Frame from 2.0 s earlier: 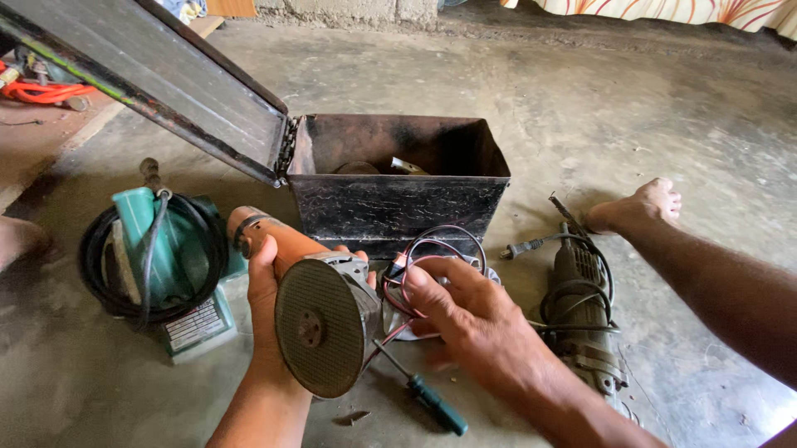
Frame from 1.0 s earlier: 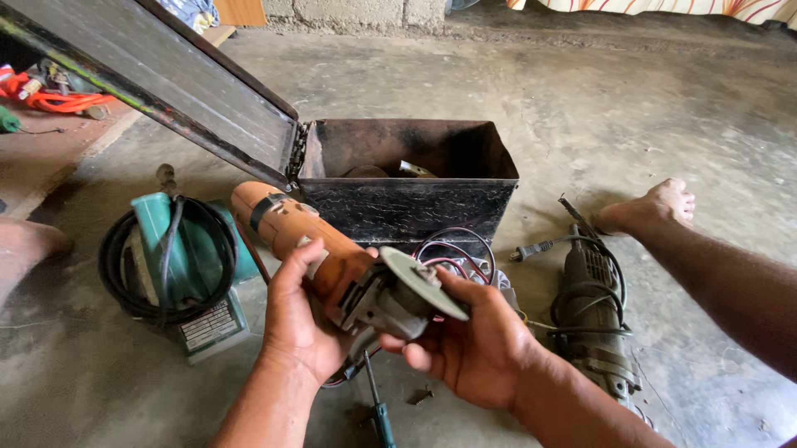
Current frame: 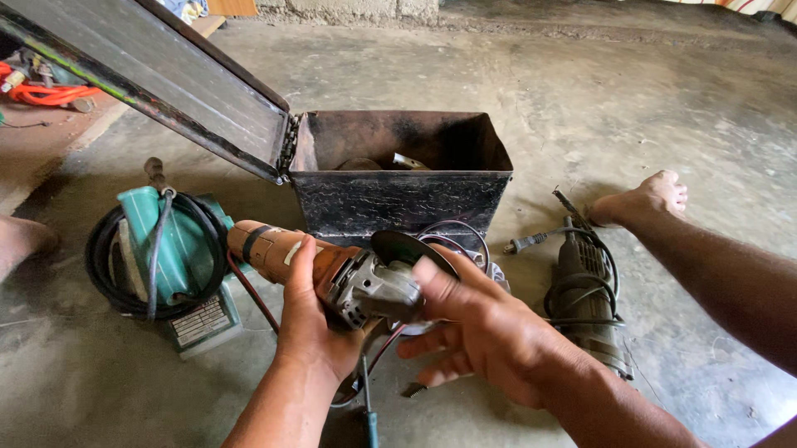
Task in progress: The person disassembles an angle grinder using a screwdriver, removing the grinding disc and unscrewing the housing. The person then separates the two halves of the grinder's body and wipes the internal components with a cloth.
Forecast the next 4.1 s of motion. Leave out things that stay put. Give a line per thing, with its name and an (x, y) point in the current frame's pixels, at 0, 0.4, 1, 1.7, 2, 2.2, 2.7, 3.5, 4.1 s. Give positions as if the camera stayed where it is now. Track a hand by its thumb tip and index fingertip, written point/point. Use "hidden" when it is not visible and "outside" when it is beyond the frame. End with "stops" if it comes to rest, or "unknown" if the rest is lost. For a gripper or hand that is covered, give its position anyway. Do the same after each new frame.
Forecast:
orange angle grinder body: (293, 259) (298, 260) (295, 253) (313, 260) (305, 258) stops
green-handled screwdriver: (370, 416) (370, 416) (357, 411) (469, 273) (447, 279) (447, 278) (448, 278) (444, 284) (453, 286)
right hand: (427, 265)/(405, 273) (416, 284)/(440, 248) outside (506, 273)/(492, 281) (489, 278)/(468, 283) (489, 278)/(468, 284) (485, 274)/(467, 278) (494, 301)/(474, 286) (452, 290)/(449, 265)

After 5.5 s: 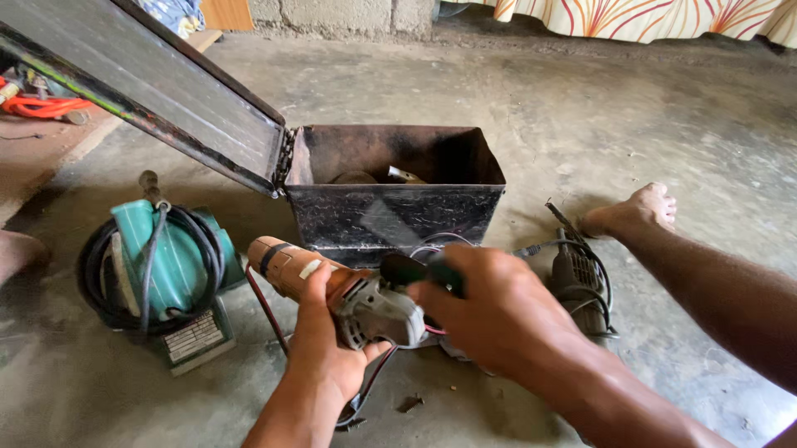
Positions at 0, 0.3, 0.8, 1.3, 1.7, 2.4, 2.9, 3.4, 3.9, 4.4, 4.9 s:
orange angle grinder body: (299, 271) (298, 273) (304, 274) (311, 281) (304, 281) (306, 279) (309, 285) (307, 282) (306, 282) (302, 276) (300, 273)
grinder gear head with disc: (389, 310) (381, 320) (384, 324) (390, 322) (402, 310) (394, 303) stops
green-handled screwdriver: (432, 268) (382, 267) (393, 274) (412, 279) (444, 386) (424, 317) (438, 327) (428, 346) (429, 359) (415, 339) (405, 334)
left hand: (319, 265)/(349, 274) (327, 269)/(354, 274) (334, 272)/(366, 279) (333, 273)/(361, 278) (325, 272)/(352, 282) (324, 265)/(369, 274) (333, 272)/(381, 282) (328, 274)/(368, 280) (328, 272)/(369, 279) (329, 263)/(365, 274) (330, 268)/(357, 284)
right hand: (417, 292)/(447, 291) (398, 286)/(409, 278) (410, 297)/(412, 274) (425, 302)/(434, 293) (447, 409)/(452, 389) (407, 334)/(431, 325) (418, 338)/(437, 330) (419, 351)/(428, 354) (430, 331)/(421, 381) (428, 355)/(420, 334) (423, 348)/(423, 345)

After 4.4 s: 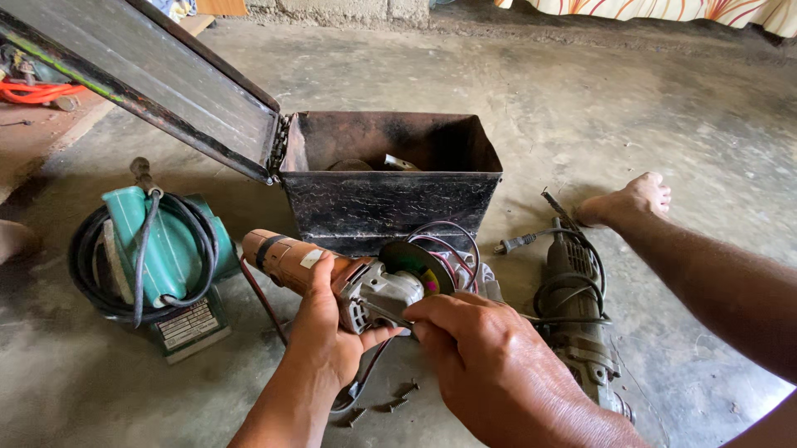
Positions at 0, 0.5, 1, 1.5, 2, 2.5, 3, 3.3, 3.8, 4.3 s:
grinder gear head with disc: (394, 287) (394, 289) (394, 290) (390, 295) (396, 265) (392, 288) (390, 288) (387, 284) stops
green-handled screwdriver: (408, 325) (400, 320) (404, 321) (431, 304) (364, 281) (410, 336) (456, 388) (452, 344) (453, 330) (379, 419)
right hand: (422, 341)/(414, 321) (418, 335)/(417, 332) (417, 336)/(423, 331) (421, 331)/(436, 314) (363, 301)/(370, 287) (396, 360)/(407, 343) (466, 412)/(463, 405) (452, 361)/(455, 351) (447, 353)/(445, 335) (471, 268)/(454, 284)

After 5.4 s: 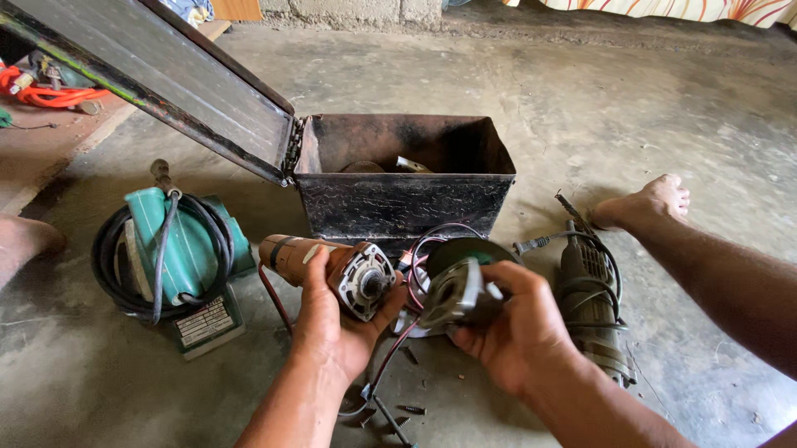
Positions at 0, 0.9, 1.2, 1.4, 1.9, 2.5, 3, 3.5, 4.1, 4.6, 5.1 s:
orange angle grinder body: (326, 269) (331, 254) (333, 254) (337, 258) (337, 259) (335, 261) (345, 270) (339, 267) stops
grinder gear head with disc: (461, 286) (427, 351) (398, 341) (401, 339) (395, 337) (381, 350) stops
grey cloth: (421, 321) (421, 321) (421, 321) (421, 321) (421, 321) (421, 321) (480, 333) (476, 309) (497, 226) (509, 184) (548, 171)
black and yellow screwdriver: (495, 308) (495, 308) (495, 308) (495, 308) (486, 316) (471, 329) (513, 376) stops
left hand: (322, 245)/(362, 250) (301, 226)/(336, 225) (307, 228)/(341, 228) (307, 230)/(343, 230) (302, 232)/(343, 234) (304, 229)/(339, 234) (319, 235)/(352, 241) (304, 233)/(347, 238) (303, 236)/(350, 235) (304, 239)/(342, 236) (300, 242)/(352, 236)
right hand: (484, 265)/(460, 273) (424, 329)/(439, 293) (394, 336)/(419, 277) (387, 336)/(411, 268) (356, 310)/(360, 281) (406, 290)/(404, 251) (527, 297)/(508, 293) (508, 275)/(494, 254) (519, 139)/(519, 145) (594, 32)/(545, 53) (633, 33)/(556, 61)

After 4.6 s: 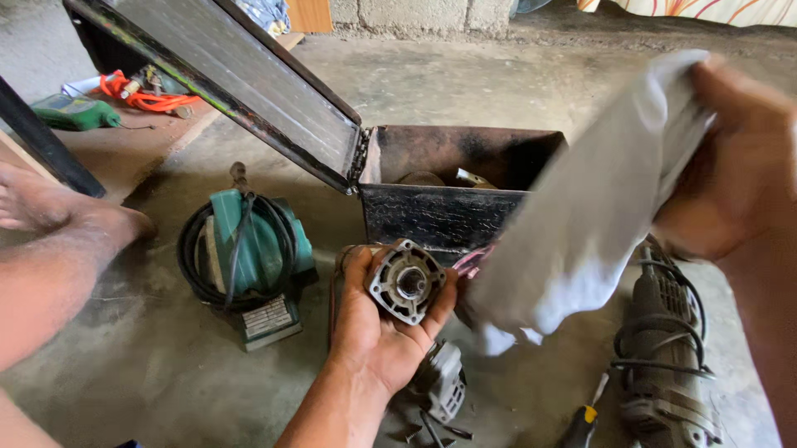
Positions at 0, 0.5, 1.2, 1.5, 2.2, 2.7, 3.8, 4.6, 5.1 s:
orange angle grinder body: (402, 280) (399, 275) (406, 271) (414, 282) (409, 263) (412, 283) (395, 277) (379, 265) (380, 267)
grey cloth: (592, 212) (642, 201) (504, 299) (521, 299) (495, 308) (507, 309) (509, 335) (457, 311) (450, 305)
left hand: (365, 248)/(402, 249) (360, 251)/(411, 249) (370, 242)/(410, 247) (385, 246)/(423, 251) (380, 227)/(418, 232) (384, 232)/(398, 239) (359, 228)/(383, 232) (347, 241)/(384, 225) (335, 250)/(389, 235)
right hand: (707, 48)/(644, 70) (760, 50)/(656, 79) (461, 237)/(445, 252) (445, 255)/(440, 259) (457, 269)/(442, 278) (469, 269)/(462, 271) (449, 286)/(451, 289) (421, 291)/(416, 275) (402, 297)/(416, 290)

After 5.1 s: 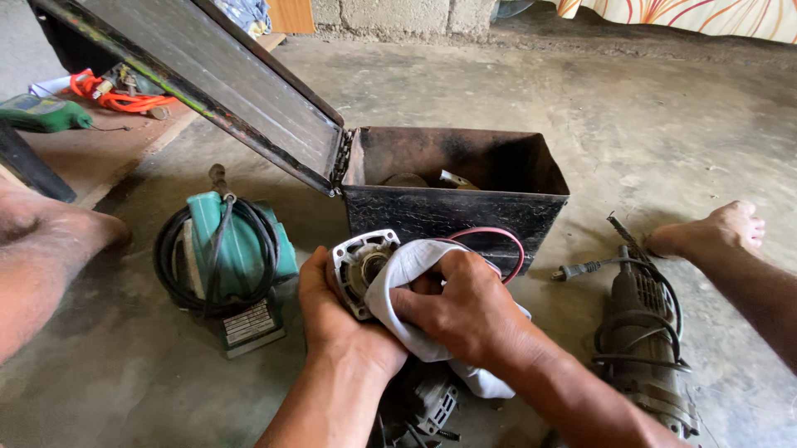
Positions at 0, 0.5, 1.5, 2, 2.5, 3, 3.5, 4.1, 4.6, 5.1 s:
orange angle grinder body: (364, 270) (370, 275) (369, 268) (361, 270) (369, 266) (359, 244) (362, 246) (365, 260) stops
grey cloth: (423, 305) (455, 314) (478, 300) (467, 313) (502, 290) (397, 327) (385, 321) (463, 345) (462, 352) (461, 352)
left hand: (318, 254)/(372, 237) (324, 253)/(368, 240) (320, 242)/(359, 235) (313, 248)/(352, 237) (324, 246)/(364, 240) (313, 253)/(363, 254) (313, 245)/(381, 252) (312, 247)/(363, 229) (319, 252)/(371, 238) (317, 248)/(368, 227)
right hand: (386, 300)/(400, 293) (424, 283)/(427, 289) (463, 239)/(440, 248) (445, 262)/(436, 266) (512, 199)/(461, 229) (376, 383)/(372, 310) (367, 374)/(363, 313) (437, 299)/(428, 276) (445, 311)/(420, 294) (444, 306)/(419, 287)

